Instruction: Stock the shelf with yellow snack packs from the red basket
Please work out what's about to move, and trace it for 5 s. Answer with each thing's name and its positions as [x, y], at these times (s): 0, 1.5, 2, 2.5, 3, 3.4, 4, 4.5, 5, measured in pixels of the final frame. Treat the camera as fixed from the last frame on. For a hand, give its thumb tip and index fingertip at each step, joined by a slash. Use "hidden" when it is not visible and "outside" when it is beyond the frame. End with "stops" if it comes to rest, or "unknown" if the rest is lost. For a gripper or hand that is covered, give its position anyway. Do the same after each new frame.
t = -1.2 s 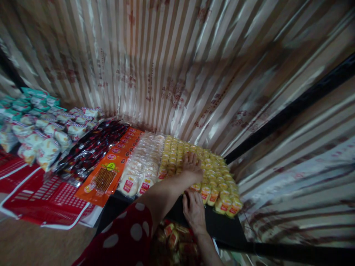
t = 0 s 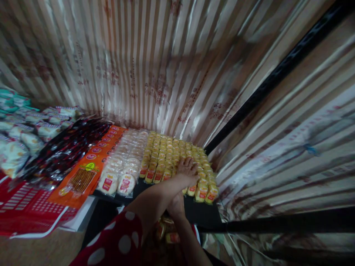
yellow snack pack: hidden hidden hidden hidden hidden hidden [146, 228] [146, 219] [147, 213]
left hand: [199, 177]/[197, 166] [146, 240]/[154, 232] unknown
right hand: [165, 192]/[164, 186] [163, 201]/[159, 193] unknown

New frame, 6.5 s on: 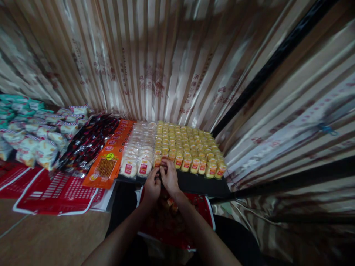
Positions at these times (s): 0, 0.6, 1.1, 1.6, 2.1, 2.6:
left hand: [158, 180]/[161, 169] [157, 178]/[157, 164] [161, 174]/[161, 163] [163, 170]/[160, 159] stops

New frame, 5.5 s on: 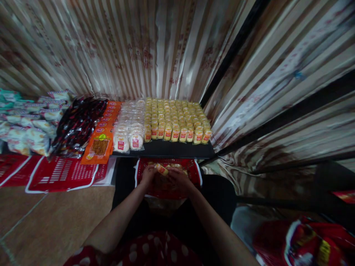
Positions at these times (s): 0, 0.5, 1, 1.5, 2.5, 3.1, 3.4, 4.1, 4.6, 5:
yellow snack pack: [161, 170] [162, 164] [158, 143] [155, 136] stops
left hand: [159, 167]/[156, 166] [158, 161]/[159, 155] [155, 151]/[156, 143] [154, 147]/[157, 141] [155, 147]/[158, 140] [157, 158]/[161, 157] [156, 177]/[158, 172] [153, 174]/[157, 169] [154, 174]/[156, 171] [152, 175]/[155, 174]
right hand: [169, 172]/[167, 169] [163, 168]/[161, 165] [159, 147]/[159, 144] [157, 139]/[158, 137] [160, 141]/[157, 137] [162, 155]/[158, 152] [161, 176]/[156, 174] [150, 172]/[150, 170] unknown

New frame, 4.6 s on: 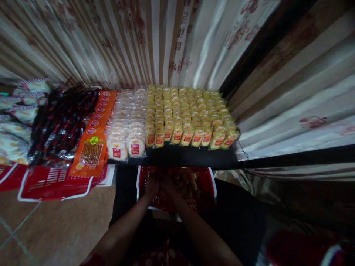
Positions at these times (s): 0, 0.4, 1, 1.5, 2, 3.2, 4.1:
yellow snack pack: hidden hidden [158, 179] [165, 176] [174, 151] [169, 139] [168, 136]
left hand: [159, 179]/[161, 174] [156, 182]/[159, 179] [154, 176]/[157, 177] [160, 170]/[164, 170] [166, 160]/[169, 151] [162, 154]/[168, 146] [167, 153]/[173, 142]

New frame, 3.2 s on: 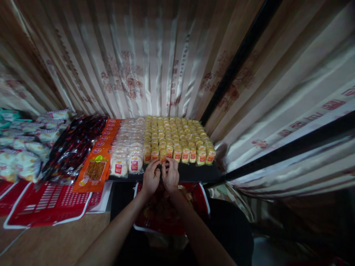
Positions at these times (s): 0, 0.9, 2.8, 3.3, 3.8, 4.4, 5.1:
yellow snack pack: hidden hidden hidden hidden hidden [166, 183] [170, 159]

